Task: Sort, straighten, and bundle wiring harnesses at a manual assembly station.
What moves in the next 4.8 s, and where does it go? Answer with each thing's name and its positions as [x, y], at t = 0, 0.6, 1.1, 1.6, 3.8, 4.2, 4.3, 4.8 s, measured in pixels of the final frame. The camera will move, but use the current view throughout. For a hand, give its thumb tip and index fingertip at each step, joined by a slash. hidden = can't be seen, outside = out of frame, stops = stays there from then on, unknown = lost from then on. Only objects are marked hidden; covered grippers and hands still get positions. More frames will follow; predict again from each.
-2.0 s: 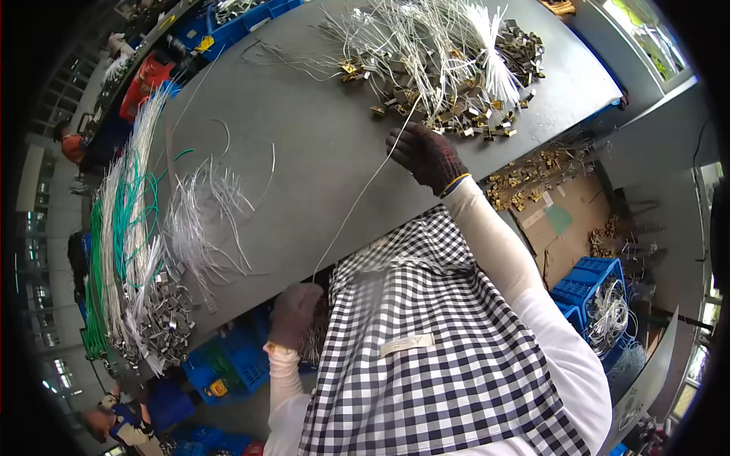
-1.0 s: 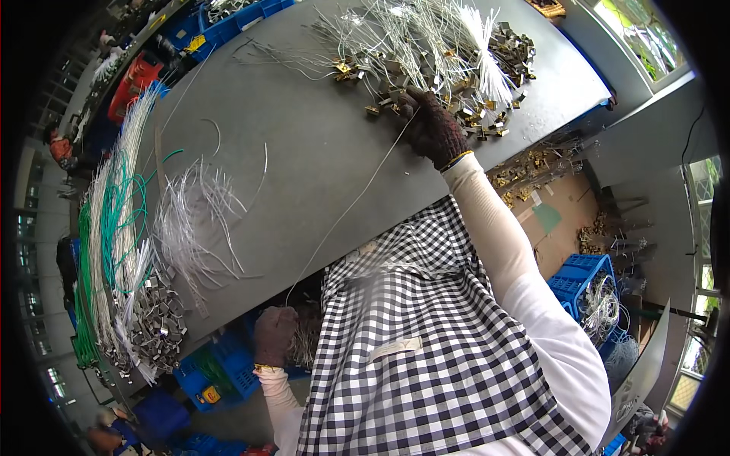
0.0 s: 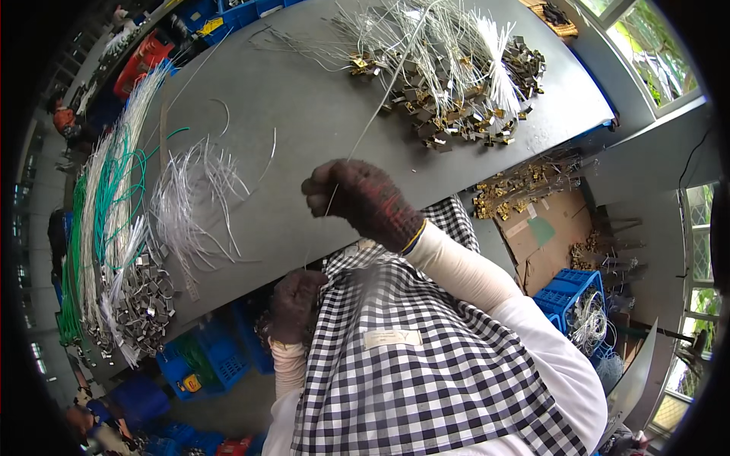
thin wire with metal terminal: [338, 186] [349, 179] [310, 118] [300, 120] stops
thin wire with metal terminal: hidden hidden hidden hidden [336, 151] [354, 153] [349, 149] [363, 166]
clear plastic sleeve tube: [269, 162] [269, 162] [269, 162] [270, 164] [357, 133] [360, 103] [352, 99] hidden
left hand: [314, 279]/[320, 279] [284, 232]/[334, 238] [277, 200]/[267, 199] [247, 188]/[248, 190] [356, 240]/[342, 215] [368, 220]/[355, 215] [353, 216]/[346, 212] [375, 233]/[364, 220]
right hand: [342, 166]/[319, 179] [313, 211]/[304, 211] [333, 190]/[339, 172] [344, 217]/[341, 210] [346, 193]/[339, 178] [363, 154]/[356, 146] [353, 147]/[345, 142] [368, 147]/[367, 144]

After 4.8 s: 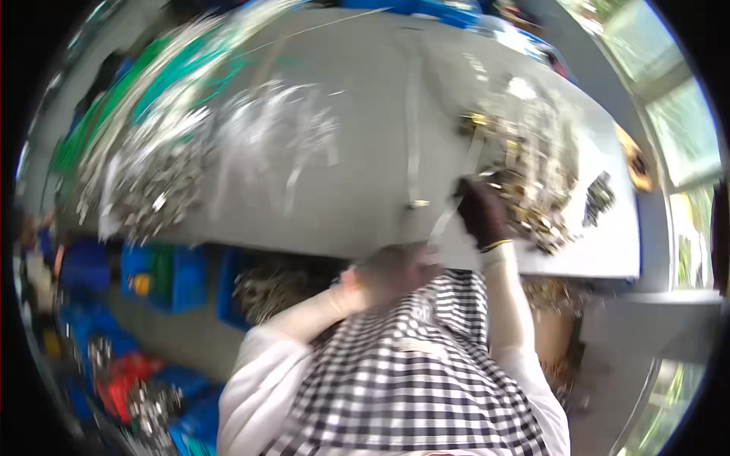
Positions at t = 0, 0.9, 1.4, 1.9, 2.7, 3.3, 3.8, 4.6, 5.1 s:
thin wire with metal terminal: [454, 209] [445, 211] [448, 215] [447, 224] [460, 215] [458, 219] [468, 210] [468, 213] [455, 210]
left hand: [436, 270]/[431, 253] [308, 253]/[309, 261] [306, 251]/[306, 260] [316, 266]/[317, 273] [388, 261]/[391, 278] [384, 281]/[391, 290] [389, 296]/[399, 290] [411, 243]/[429, 263] [415, 229]/[422, 232]
right hand: [461, 195]/[462, 191] [558, 198]/[551, 187] [566, 205]/[562, 200] [555, 208]/[548, 201] [541, 194]/[534, 178] [534, 185]/[521, 181] [522, 179]/[508, 182] [451, 240]/[444, 221] [425, 228]/[415, 220]

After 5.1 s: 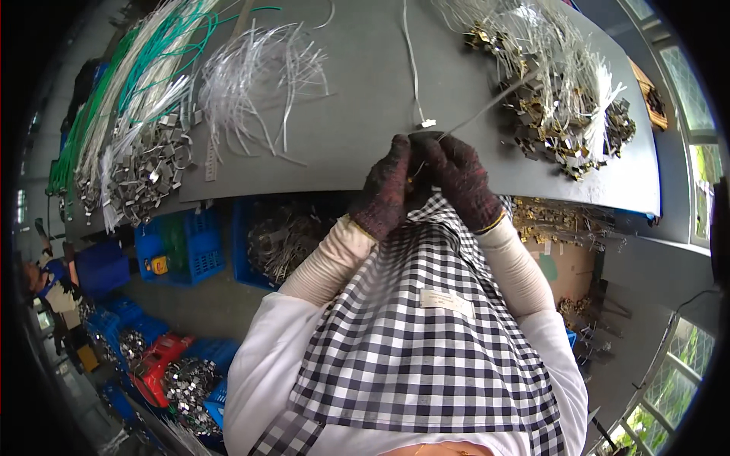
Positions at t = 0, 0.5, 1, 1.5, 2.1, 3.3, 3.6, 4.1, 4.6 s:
thin wire with metal terminal: [459, 128] [414, 62] stops
thin wire with metal terminal: hidden hidden hidden hidden hidden [460, 126] [487, 115] [481, 121] [454, 90]
clear plastic sleeve tube: hidden [290, 100] [282, 98] [419, 124] [603, 213] hidden hidden hidden hidden
left hand: [416, 148]/[425, 153] [289, 132]/[277, 136] [295, 132]/[292, 133] [421, 155]/[421, 155] [475, 102]/[473, 98] [339, 204]/[341, 215] [334, 195]/[337, 204] [327, 197]/[333, 209] [337, 204]/[339, 212]
right hand: [426, 144]/[414, 138] [434, 154]/[431, 149] [411, 177]/[407, 170] [429, 162]/[421, 161] [552, 203]/[550, 209] [569, 77]/[556, 61] [610, 85]/[595, 73] [601, 84]/[587, 78] outside

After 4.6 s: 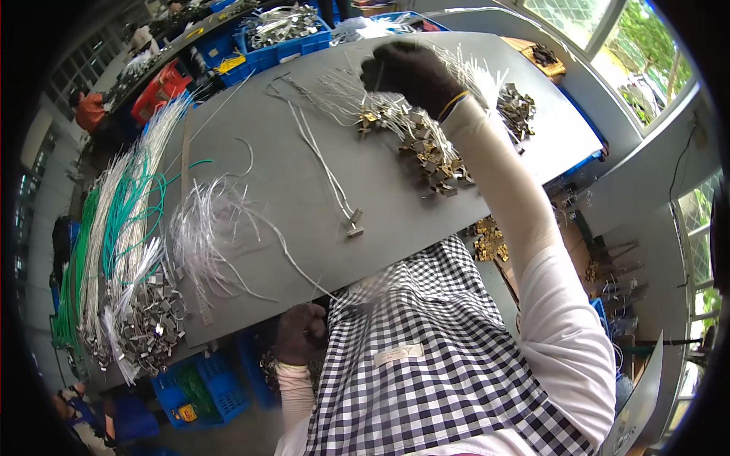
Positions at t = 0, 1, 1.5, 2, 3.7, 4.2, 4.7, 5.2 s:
thin wire with metal terminal: [348, 188] [346, 205] [335, 217] [342, 215] [379, 187] [388, 176] [386, 168] [295, 164]
left hand: [312, 311]/[318, 316] [329, 275]/[334, 272] [331, 246]/[337, 243] [336, 247]/[344, 246] [339, 257]/[345, 247] [338, 256]/[348, 244] [325, 246]/[344, 241] [267, 267]/[271, 266]
right hand: [383, 47]/[372, 54] [373, 78]/[367, 81] [331, 193]/[326, 194] [334, 220]/[333, 230] [353, 202]/[346, 214] [345, 240]/[336, 241] [343, 225]/[339, 225] [357, 282]/[357, 276]

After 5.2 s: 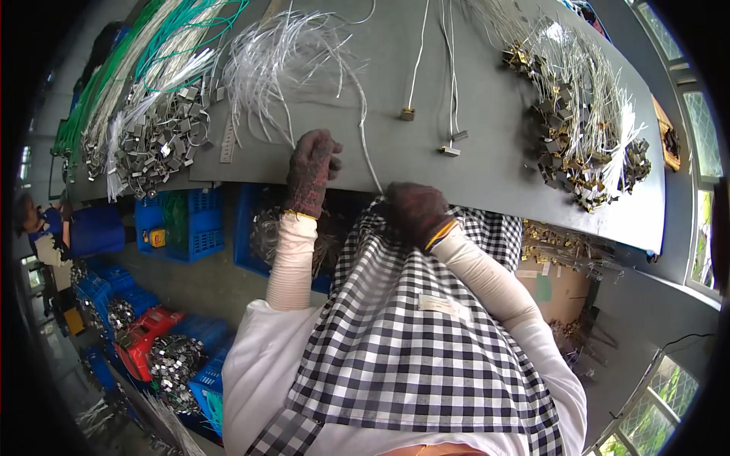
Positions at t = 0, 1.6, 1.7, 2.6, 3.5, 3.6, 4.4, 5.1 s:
thin wire with metal terminal: hidden [491, 106] [489, 114] [496, 147] [502, 150] [509, 150] [503, 115] [445, 86]
clear plastic sleeve tube: [363, 131] [567, 167] [567, 163] hidden hidden hidden hidden hidden
left hand: [329, 133]/[331, 134] [478, 149]/[473, 146] [476, 160]/[472, 157] [374, 217]/[391, 209] [391, 211]/[405, 207] [436, 196]/[436, 203] [458, 197]/[467, 183] [386, 136]/[369, 116]
right hand: [408, 198]/[410, 192] [532, 163]/[516, 157] [528, 159]/[511, 152] [593, 128]/[581, 118] [605, 138]/[590, 128] [577, 134]/[560, 127] [468, 159]/[456, 150] [443, 151]/[452, 154]

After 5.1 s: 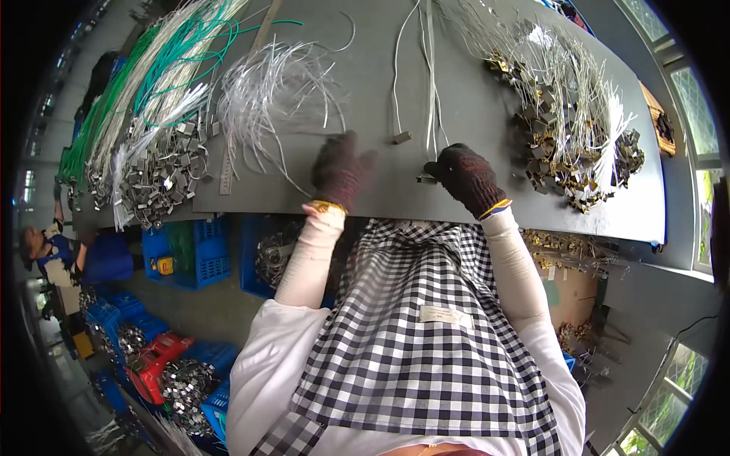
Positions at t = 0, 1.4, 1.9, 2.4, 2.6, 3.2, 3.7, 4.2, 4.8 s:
thin wire with metal terminal: [431, 103] [411, 93] stops
thin wire with metal terminal: hidden [499, 59] [473, 115] [448, 154] [478, 156] [492, 156] [483, 160] [486, 166] [479, 174]
clear plastic sleeve tube: hidden [598, 202] [551, 154] hidden hidden hidden hidden hidden hidden
left hand: [377, 157]/[360, 139] [494, 67]/[486, 66] [434, 202]/[436, 200] [345, 224]/[347, 225] [342, 221]/[345, 226] [351, 218]/[350, 224] [357, 225]/[351, 222] [353, 227]/[352, 234] [371, 236]/[367, 245]
right hand: [432, 169]/[441, 170] [574, 220]/[569, 218] [503, 168]/[478, 162] [538, 125]/[526, 114] [589, 132]/[580, 120] [599, 142]/[590, 133] [588, 146]/[582, 138] [571, 145]/[573, 135] [557, 132]/[552, 129]

